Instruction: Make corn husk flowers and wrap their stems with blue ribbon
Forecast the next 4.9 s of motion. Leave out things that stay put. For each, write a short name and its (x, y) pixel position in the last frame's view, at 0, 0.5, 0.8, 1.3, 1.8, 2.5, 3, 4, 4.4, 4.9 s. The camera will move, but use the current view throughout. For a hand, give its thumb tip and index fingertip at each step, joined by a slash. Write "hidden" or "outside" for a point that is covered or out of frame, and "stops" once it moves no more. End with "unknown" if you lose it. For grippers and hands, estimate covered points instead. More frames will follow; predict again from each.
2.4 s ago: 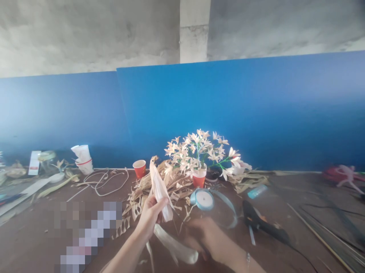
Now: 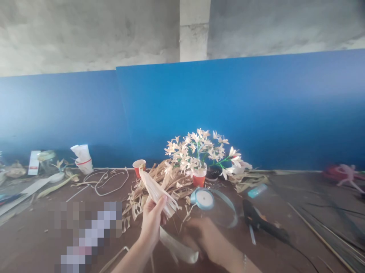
pale dried corn husk: (157, 192) (154, 192) (154, 193) (155, 194) (155, 192) (161, 190) (163, 191) (161, 190) (160, 192) (173, 202)
dark metal scissors: (182, 233) (182, 234) (182, 235) (182, 235) (183, 233) (184, 228) (185, 227) (186, 226) (190, 222) (197, 225)
left hand: (167, 195)/(165, 201) (166, 196)/(164, 201) (167, 196)/(164, 201) (168, 197)/(166, 203) (166, 195)/(163, 202) (171, 196)/(167, 203) (171, 197)/(168, 203) (171, 197)/(167, 205) (168, 196)/(164, 201) (183, 210)/(184, 216)
right hand: (187, 239)/(190, 246) (184, 239)/(187, 243) (185, 241)/(188, 245) (186, 239)/(187, 243) (184, 239)/(187, 246) (187, 234)/(190, 243) (189, 235)/(198, 246) (191, 236)/(193, 242) (186, 225)/(188, 230) (187, 220)/(187, 218)

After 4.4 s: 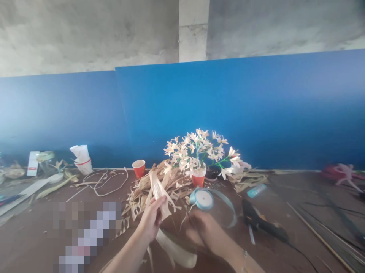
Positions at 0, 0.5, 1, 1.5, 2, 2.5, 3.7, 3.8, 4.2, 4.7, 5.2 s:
pale dried corn husk: (159, 193) (172, 202) (151, 192) (152, 195) (153, 195) (153, 195) (158, 194) stops
dark metal scissors: (189, 221) (196, 225) (188, 215) (182, 226) (182, 225) (183, 225) (183, 227) stops
left hand: (167, 196)/(163, 201) (182, 210)/(183, 216) (164, 194)/(162, 200) (169, 197)/(168, 205) (169, 196)/(169, 205) (169, 197)/(168, 204) (170, 195)/(169, 203) (170, 195)/(169, 203) (170, 197)/(171, 204) stops
right hand: (186, 225)/(187, 229) (186, 220)/(186, 218) (191, 226)/(188, 226) (180, 239)/(182, 239) (180, 235)/(183, 237) (180, 236)/(185, 239) (180, 233)/(185, 240) (180, 236)/(185, 241) (183, 228)/(188, 244) (191, 240)/(192, 245) (191, 244)/(194, 250)

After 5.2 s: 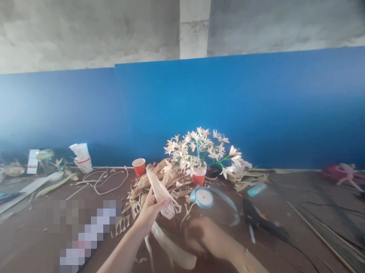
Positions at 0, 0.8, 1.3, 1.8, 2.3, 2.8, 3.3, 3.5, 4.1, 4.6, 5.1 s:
pale dried corn husk: (160, 192) (159, 192) (159, 192) (159, 193) (158, 194) (158, 194) (156, 192) (157, 193) (164, 196) stops
left hand: (171, 199)/(171, 202) (169, 197)/(169, 199) (170, 196)/(170, 198) (170, 197)/(170, 198) (171, 196)/(170, 198) (171, 197)/(170, 198) (167, 194)/(167, 192) (168, 195)/(168, 192) (173, 201)/(173, 201) (173, 202)/(173, 202) (174, 203)/(173, 205)
right hand: (191, 242)/(195, 249) (190, 239)/(193, 245) (188, 235)/(188, 240) (190, 236)/(187, 239) (190, 234)/(190, 241) (189, 233)/(187, 239) (187, 231)/(191, 241) (187, 227)/(193, 239) (189, 232)/(192, 244) (192, 241)/(192, 244) (194, 241)/(192, 244)

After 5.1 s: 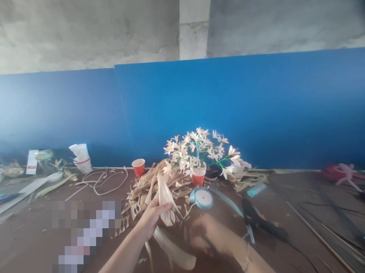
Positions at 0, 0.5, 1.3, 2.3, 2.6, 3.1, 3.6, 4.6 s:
pale dried corn husk: (165, 199) (166, 198) (169, 200) (156, 208) (163, 199) (160, 204) (172, 194) (160, 190)
dark metal scissors: (185, 224) (186, 224) (193, 219) (199, 214) (201, 212) (198, 215) (199, 213) (187, 221)
left hand: (174, 204)/(173, 205) (175, 203)/(173, 206) (182, 206)/(180, 208) (192, 222)/(187, 220) (187, 220)/(187, 219) (180, 220)/(182, 213) (181, 202)/(182, 207) (171, 196)/(171, 199)
right hand: (194, 242)/(192, 244) (195, 241)/(193, 244) (188, 212)/(189, 219) (188, 216)/(190, 212) (189, 212)/(192, 208) (190, 218)/(190, 213) (187, 213)/(190, 211) (180, 230)/(181, 233)

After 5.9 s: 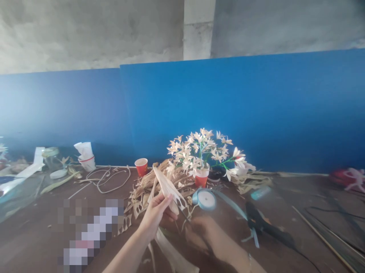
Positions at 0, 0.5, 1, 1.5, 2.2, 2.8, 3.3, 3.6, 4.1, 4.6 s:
left hand: (174, 194)/(176, 200) (175, 195)/(177, 203) (177, 203)/(177, 207) (174, 197)/(176, 201) stops
right hand: (187, 235)/(188, 240) (191, 237)/(191, 243) (197, 239)/(195, 246) (194, 240)/(191, 244) (197, 238)/(191, 241) (199, 238)/(190, 235) (199, 236)/(190, 238) (199, 233)/(191, 237) (200, 233)/(192, 236) (198, 231)/(191, 234)

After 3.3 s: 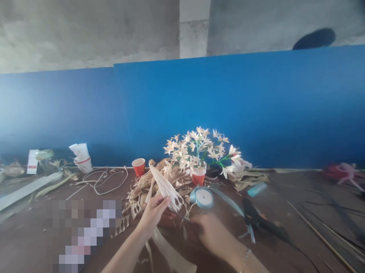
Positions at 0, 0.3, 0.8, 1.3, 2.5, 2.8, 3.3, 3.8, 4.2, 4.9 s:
pale dried corn husk: (165, 188) (165, 188) (163, 187) (163, 188) (162, 190) (162, 190) (157, 184) (166, 189) (166, 190) (169, 191)
left hand: (174, 197)/(175, 200) (173, 196)/(174, 199) (172, 195)/(173, 198) (173, 196)/(172, 201) (173, 197)/(173, 203) (173, 197)/(173, 203) (166, 192)/(165, 198) (171, 196)/(172, 201) (172, 196)/(173, 202) (173, 198)/(174, 204)
right hand: (197, 234)/(189, 236) (197, 231)/(189, 235) (198, 231)/(190, 234) (195, 228)/(189, 232) (195, 227)/(189, 231) (196, 228)/(188, 232) (188, 229)/(188, 234) (187, 228)/(192, 240) (188, 229)/(194, 242) (190, 238)/(191, 241)

